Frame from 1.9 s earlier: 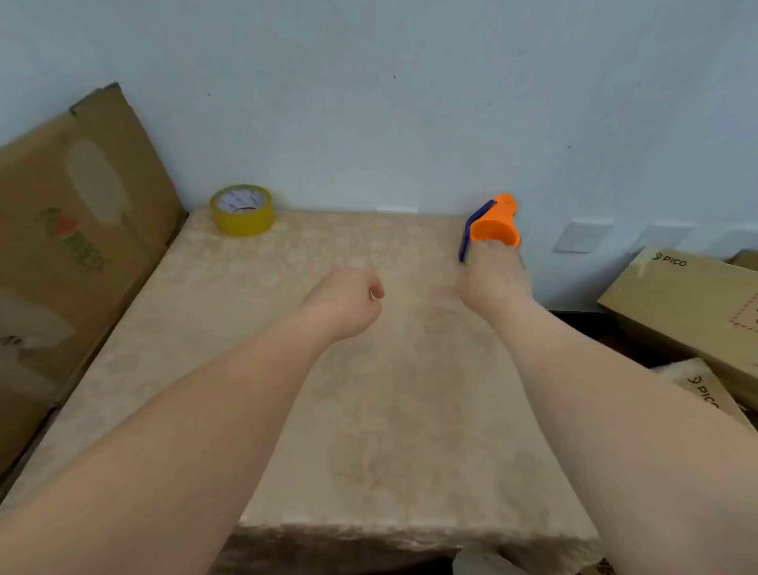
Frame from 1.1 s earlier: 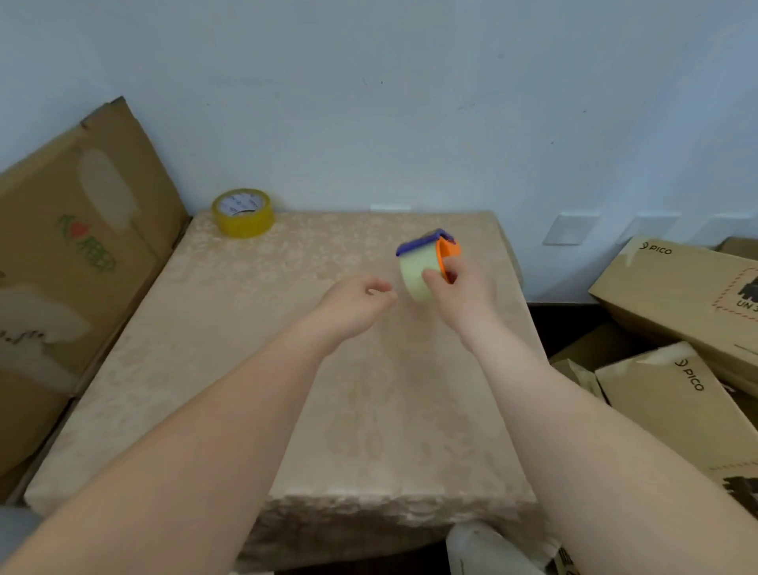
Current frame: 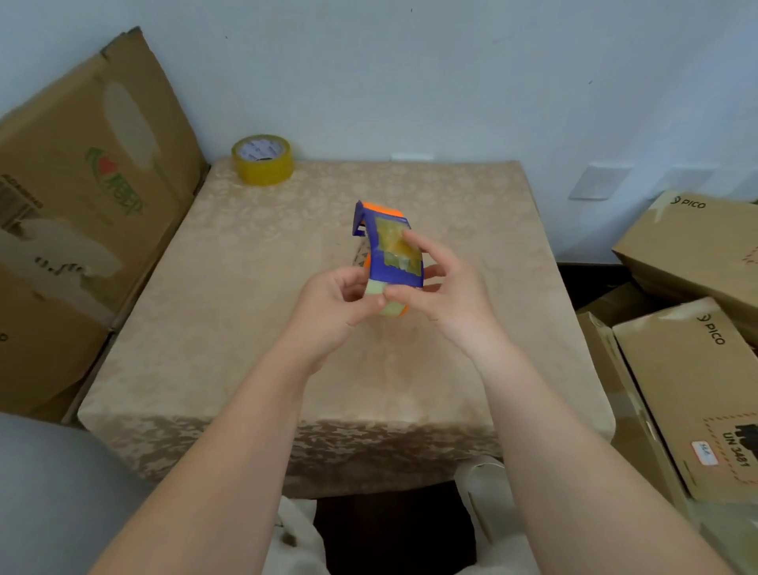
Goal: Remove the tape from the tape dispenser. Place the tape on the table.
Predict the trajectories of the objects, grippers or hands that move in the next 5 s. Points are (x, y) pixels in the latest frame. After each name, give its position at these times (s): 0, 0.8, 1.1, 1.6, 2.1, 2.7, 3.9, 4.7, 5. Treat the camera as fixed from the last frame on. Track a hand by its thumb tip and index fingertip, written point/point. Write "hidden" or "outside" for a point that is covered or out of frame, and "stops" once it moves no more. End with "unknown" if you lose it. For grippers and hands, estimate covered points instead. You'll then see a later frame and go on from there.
orange and blue tape dispenser: (388, 253) (387, 251) (373, 264) (402, 262) (431, 254) (425, 284) (422, 264) stops
pale clear tape roll: (379, 292) (366, 299) (353, 311) (339, 286) (300, 263) (309, 262) (357, 290) (367, 294) (370, 301)
left hand: (387, 300)/(398, 278) (366, 328)/(379, 305) (349, 319)/(347, 301) (334, 282)/(333, 276) (284, 258)/(291, 251) (287, 257)/(297, 250) (355, 298)/(360, 288) (370, 322)/(369, 308) (373, 309)/(372, 294)
right hand: (385, 289)/(401, 230) (420, 256)/(412, 259) (391, 283)/(384, 282) (408, 269)/(414, 258) (446, 277)/(430, 268) (446, 307)/(431, 304) (362, 298)/(356, 286) (380, 266)/(361, 270) (378, 267)/(362, 273)

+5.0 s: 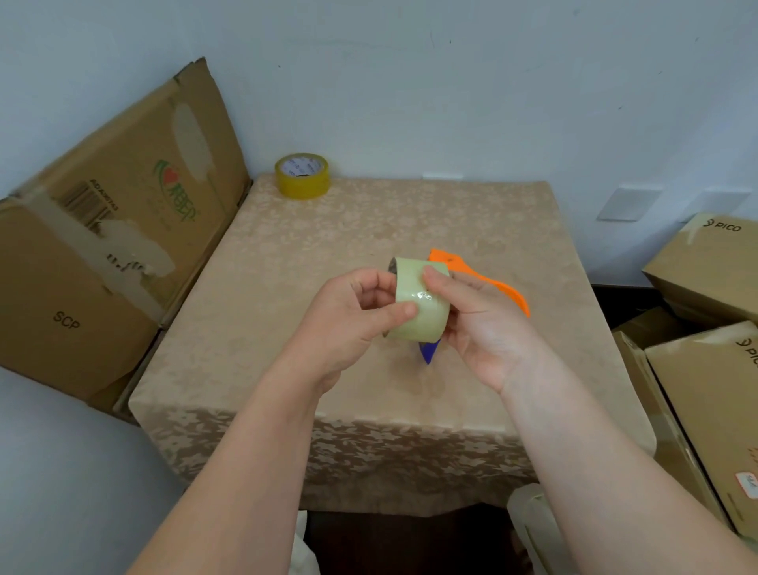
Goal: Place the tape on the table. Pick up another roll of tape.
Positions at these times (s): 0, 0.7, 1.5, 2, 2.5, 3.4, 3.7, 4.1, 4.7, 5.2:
pale clear tape roll: (418, 300) (422, 289) (447, 227) (477, 191) (504, 184) (508, 192) stops
yellow tape roll: (302, 175) (302, 175) (302, 175) (302, 175) (302, 175) (302, 175) (302, 173) (310, 203) (382, 250) (384, 286)
left hand: (417, 309)/(416, 295) (412, 300)/(414, 283) (409, 249)/(417, 234) (413, 199)/(422, 191) (411, 194)/(421, 186) (315, 182)/(318, 179) (305, 186)/(305, 172) (323, 217)/(317, 195) (337, 212)/(380, 219) (373, 286)/(378, 232)
right hand: (423, 270)/(407, 276) (429, 275)/(420, 282) (450, 242)/(443, 228) (482, 196)/(472, 190) (497, 203)/(494, 178) (376, 220)/(379, 218) (375, 222)/(376, 214) (381, 222)/(379, 217) (420, 210)/(392, 221) (427, 251)/(400, 251)

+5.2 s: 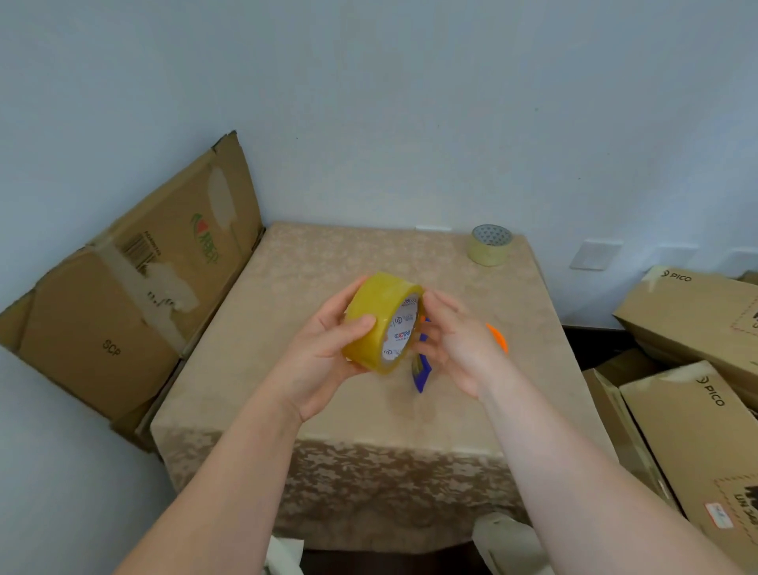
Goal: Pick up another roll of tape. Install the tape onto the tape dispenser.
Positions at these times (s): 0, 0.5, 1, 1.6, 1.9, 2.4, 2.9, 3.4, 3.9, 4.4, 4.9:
orange and blue tape dispenser: (426, 362) (445, 334) (449, 311) (422, 297) (422, 287) (405, 294) (401, 315) (390, 367) (433, 332) (423, 322) (465, 298)
yellow tape roll: (384, 322) (369, 315) (376, 331) (387, 330) (398, 332) (388, 337) (377, 346) (376, 324) (403, 370) (397, 358) (420, 320)
left hand: (378, 321)/(382, 279) (369, 304)/(375, 296) (378, 332)/(380, 319) (390, 346)/(392, 325) (390, 363)/(392, 305) (372, 301)/(390, 308) (389, 357)/(381, 302) (336, 290)/(384, 311) (385, 349)/(393, 312) (396, 349)/(385, 324) (404, 337)/(387, 296)
right hand: (420, 294)/(398, 293) (461, 321)/(455, 309) (467, 331)/(461, 337) (404, 325)/(387, 310) (413, 305)/(382, 306) (410, 315)/(380, 306) (407, 342)/(372, 321) (395, 385)/(375, 341) (443, 370)/(394, 359) (394, 362)/(396, 323) (425, 323)/(429, 306)

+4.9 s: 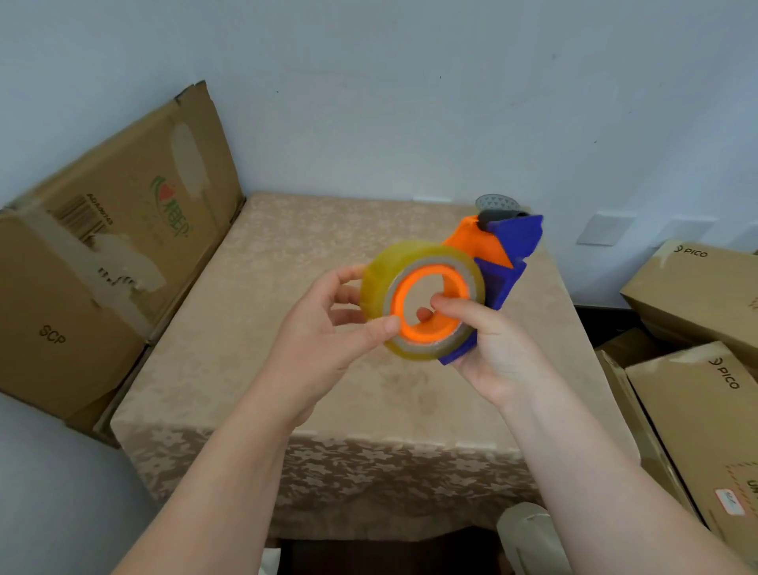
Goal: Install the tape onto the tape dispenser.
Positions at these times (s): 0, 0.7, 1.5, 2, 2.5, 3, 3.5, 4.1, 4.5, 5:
orange and blue tape dispenser: (471, 275) (476, 270) (457, 284) (454, 291) (468, 285) (455, 299) (445, 306) (405, 340) (435, 334) (451, 338)
yellow tape roll: (422, 300) (430, 293) (416, 308) (413, 326) (423, 296) (419, 313) (414, 319) (392, 307) (413, 311) (426, 316)
left hand: (404, 321)/(383, 272) (415, 333)/(372, 262) (397, 325)/(374, 275) (414, 327)/(408, 261) (418, 340)/(396, 264) (422, 350)/(404, 245) (377, 280)/(396, 255) (403, 314)/(389, 307) (400, 305)/(417, 314) (410, 343)/(437, 319)
right hand: (427, 304)/(432, 284) (438, 298)/(433, 281) (424, 300)/(417, 292) (416, 316)/(408, 295) (442, 290)/(425, 283) (429, 305)/(392, 308) (417, 306)/(380, 320) (482, 256)/(405, 337) (426, 339)/(449, 342) (441, 299)/(429, 305)

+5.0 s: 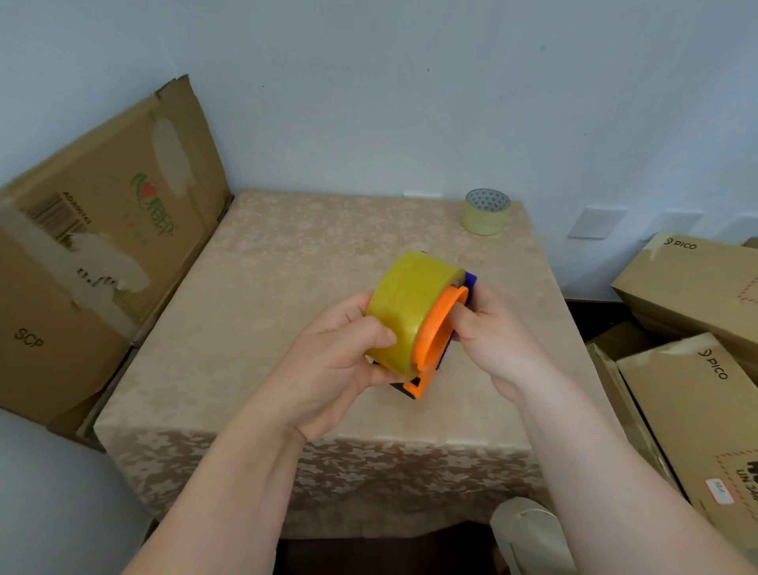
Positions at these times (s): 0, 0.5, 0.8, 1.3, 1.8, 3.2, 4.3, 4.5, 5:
orange and blue tape dispenser: (438, 334) (437, 340) (442, 336) (440, 321) (443, 313) (451, 312) (448, 319) (447, 319) (434, 380)
yellow tape roll: (413, 312) (410, 313) (416, 312) (409, 301) (405, 314) (413, 314) (410, 318) (409, 318) (396, 351)
left hand: (395, 341)/(423, 315) (413, 326)/(425, 300) (420, 341)/(431, 293) (421, 337)/(403, 273) (430, 322)/(424, 308) (438, 331)/(424, 291) (437, 340)/(444, 317) (434, 339)/(430, 312) (400, 333)/(414, 283)
right hand: (429, 295)/(416, 301) (424, 287)/(416, 293) (427, 288)/(417, 294) (430, 303)/(424, 244) (440, 311)/(423, 256) (441, 300)/(433, 253) (440, 306)/(428, 261) (447, 315)/(428, 262) (401, 323)/(400, 299)

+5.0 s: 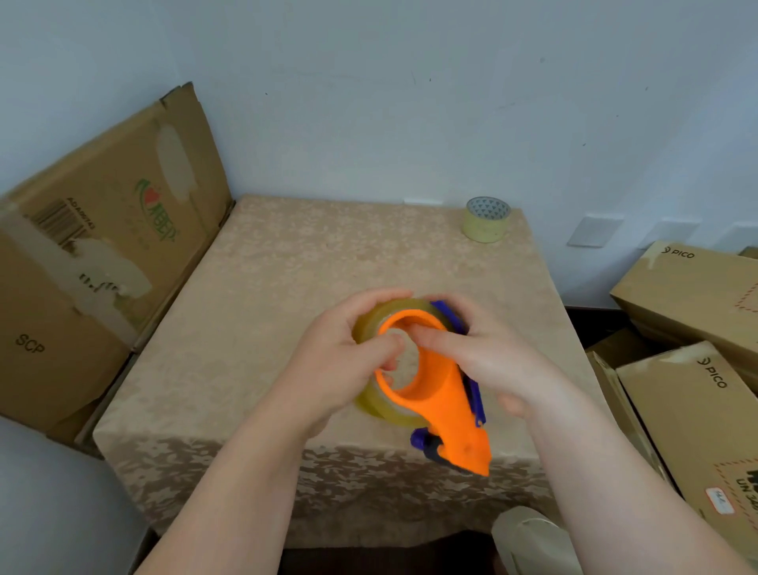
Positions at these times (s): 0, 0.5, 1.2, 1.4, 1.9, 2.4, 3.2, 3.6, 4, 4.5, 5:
orange and blue tape dispenser: (438, 389) (437, 316) (475, 279) (483, 277) (478, 278) (489, 275) (472, 290) (436, 287) (437, 288) (411, 339) (416, 340)
yellow tape roll: (400, 359) (389, 356) (412, 305) (419, 300) (418, 304) (424, 299) (421, 318) (397, 321) (396, 319) (405, 382) (404, 382)
left hand: (404, 341)/(418, 292) (379, 339)/(408, 344) (382, 348)/(392, 340) (380, 343)/(387, 337) (377, 339)/(381, 334) (382, 339)/(387, 335) (359, 333)/(376, 326) (373, 367)/(378, 342) (378, 360)/(388, 335) (340, 371)/(350, 356) (348, 363)/(362, 346)
right hand: (405, 331)/(404, 308) (405, 382)/(403, 307) (445, 310)/(429, 273) (456, 304)/(435, 263) (454, 306)/(435, 265) (463, 300)/(438, 263) (433, 314)/(433, 272) (471, 279)/(415, 273) (458, 301)/(410, 292) (439, 390)/(392, 359) (444, 394)/(405, 375)

